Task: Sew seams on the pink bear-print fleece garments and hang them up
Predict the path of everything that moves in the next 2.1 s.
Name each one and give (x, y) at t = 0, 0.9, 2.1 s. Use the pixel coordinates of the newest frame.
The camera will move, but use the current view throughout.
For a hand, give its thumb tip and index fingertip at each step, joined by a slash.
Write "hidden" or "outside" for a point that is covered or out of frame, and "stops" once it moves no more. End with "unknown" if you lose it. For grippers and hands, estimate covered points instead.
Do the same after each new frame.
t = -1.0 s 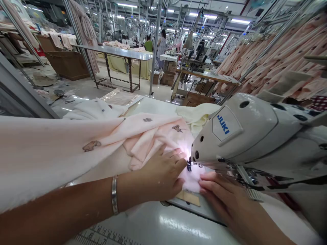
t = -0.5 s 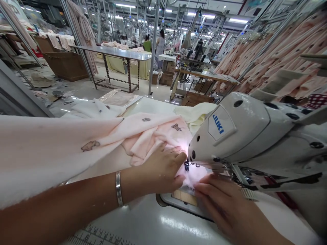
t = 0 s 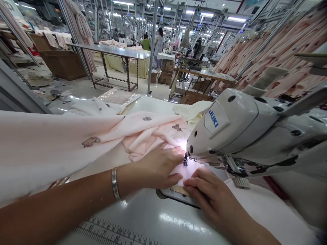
pink bear-print fleece garment: (123, 142) (124, 140) (124, 154)
left hand: (179, 173)/(179, 167) (183, 174)/(178, 178) (165, 193)/(171, 198)
right hand: (192, 187)/(185, 188) (200, 180)/(195, 172) (194, 177)/(193, 182)

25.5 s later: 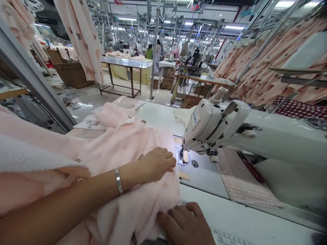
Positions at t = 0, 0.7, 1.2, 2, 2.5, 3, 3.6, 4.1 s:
pink bear-print fleece garment: (115, 153) (115, 151) (115, 159) (123, 150) (132, 138) (117, 149) (113, 153) (121, 150)
left hand: (172, 168)/(171, 169) (173, 174)/(171, 172) (169, 186)/(175, 184) (176, 168)/(177, 170) (175, 144)/(178, 144) unknown

